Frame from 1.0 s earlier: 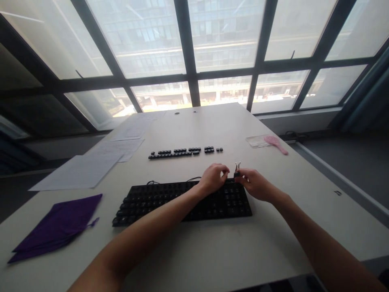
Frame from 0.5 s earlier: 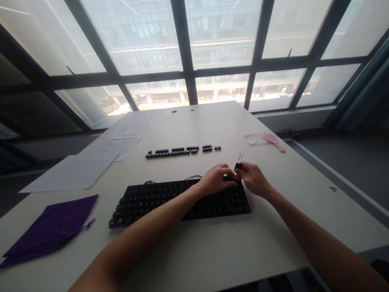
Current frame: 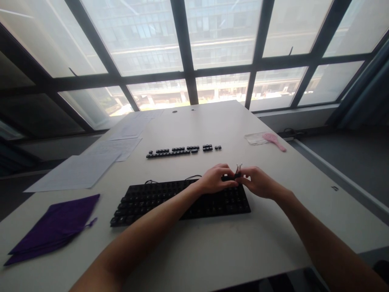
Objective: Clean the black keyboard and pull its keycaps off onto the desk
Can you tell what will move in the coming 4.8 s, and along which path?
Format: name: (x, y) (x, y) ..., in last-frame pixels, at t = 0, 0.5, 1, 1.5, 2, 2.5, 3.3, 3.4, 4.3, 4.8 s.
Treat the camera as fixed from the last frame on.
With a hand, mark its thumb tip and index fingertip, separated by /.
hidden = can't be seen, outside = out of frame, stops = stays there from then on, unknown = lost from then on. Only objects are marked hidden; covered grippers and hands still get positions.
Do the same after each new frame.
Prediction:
black binder clip: (238, 173) (237, 170) (238, 166) (244, 160) (249, 159) (237, 165) (232, 168) (234, 166) (245, 157) (239, 163)
black keycap: hidden hidden hidden hidden (232, 173) (216, 157) hidden hidden (223, 147) (223, 147)
left hand: (239, 184)/(235, 180) (231, 168)/(233, 179) (235, 183)/(234, 179) (233, 177)/(233, 175) (230, 172)/(229, 170) (218, 159)/(219, 155) (224, 147)/(226, 147) (224, 147)/(225, 146) (223, 147)/(224, 139) (226, 172)/(230, 171)
right hand: (238, 179)/(236, 182) (236, 176)/(237, 180) (235, 172)/(235, 177) (238, 163)/(238, 167) (239, 164)/(236, 167) (232, 169)/(230, 172) (229, 173)/(228, 178) (230, 172)/(228, 176) (241, 162)/(240, 167) (238, 170)/(237, 174)

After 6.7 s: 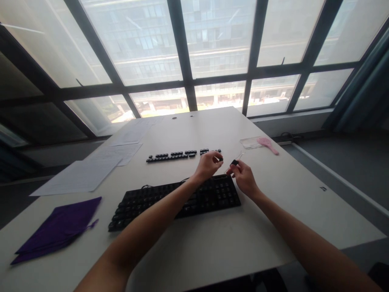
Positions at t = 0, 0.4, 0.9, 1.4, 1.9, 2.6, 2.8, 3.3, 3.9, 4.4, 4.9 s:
black binder clip: (235, 162) (233, 162) (233, 163) (240, 160) (228, 171) (154, 183) (130, 189) (116, 203) (119, 204) (128, 199) (130, 195)
black keycap: (220, 161) (225, 151) stops
left hand: (223, 163)/(224, 160) (227, 155)/(226, 154) (224, 151)/(222, 150) (209, 145)/(209, 145) (126, 197)/(131, 192) (124, 199)/(130, 198) (121, 202)/(127, 202) (121, 207)/(125, 209) (122, 207)/(124, 211) (121, 219)/(126, 211) (127, 214)/(130, 210)
right hand: (230, 165)/(230, 169) (230, 166)/(229, 171) (230, 167)/(228, 172) (235, 162)/(233, 166) (220, 175)/(219, 181) (149, 190)/(153, 195) (126, 195)/(128, 200) (116, 210)/(119, 215) (120, 209)/(121, 215) (128, 203)/(127, 210) (132, 199)/(129, 206)

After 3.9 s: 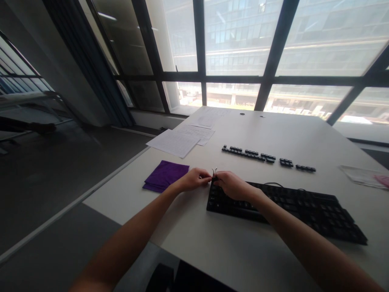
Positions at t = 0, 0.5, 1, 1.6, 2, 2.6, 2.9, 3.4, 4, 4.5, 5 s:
black binder clip: (215, 177) (220, 176) (222, 173) (234, 165) (229, 167) (228, 167) (228, 167) (233, 165) (226, 175) (224, 176) (236, 168)
black keycap: hidden hidden hidden (215, 173) (220, 157) (223, 152) (222, 151) (222, 151) (225, 152) stops
left hand: (212, 180)/(210, 184) (215, 191)/(215, 185) (218, 189)/(217, 185) (215, 175)/(215, 171) (220, 157)/(219, 156) (223, 154)/(219, 147) (224, 153)/(221, 147) (224, 153)/(221, 146) (218, 168)/(219, 167) (223, 191)/(222, 186) (229, 177)/(228, 174)
right hand: (215, 182)/(215, 188) (220, 180)/(219, 186) (222, 177)/(220, 183) (228, 166)/(227, 171) (224, 170)/(224, 174) (224, 171)/(224, 176) (224, 171)/(224, 175) (229, 166)/(228, 171) (224, 181)/(225, 185) (225, 182)/(222, 185) (232, 171)/(230, 175)

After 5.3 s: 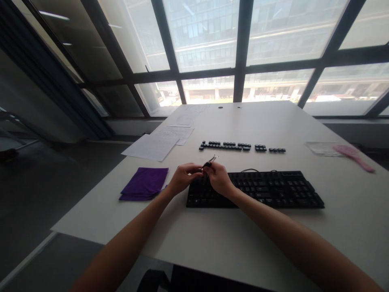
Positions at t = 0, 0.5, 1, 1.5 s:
black keycap: (201, 170) (194, 165) (205, 154) (206, 152)
left hand: (203, 174)/(204, 168) (197, 165)/(195, 163) (206, 156)/(208, 155) (206, 153)/(208, 152)

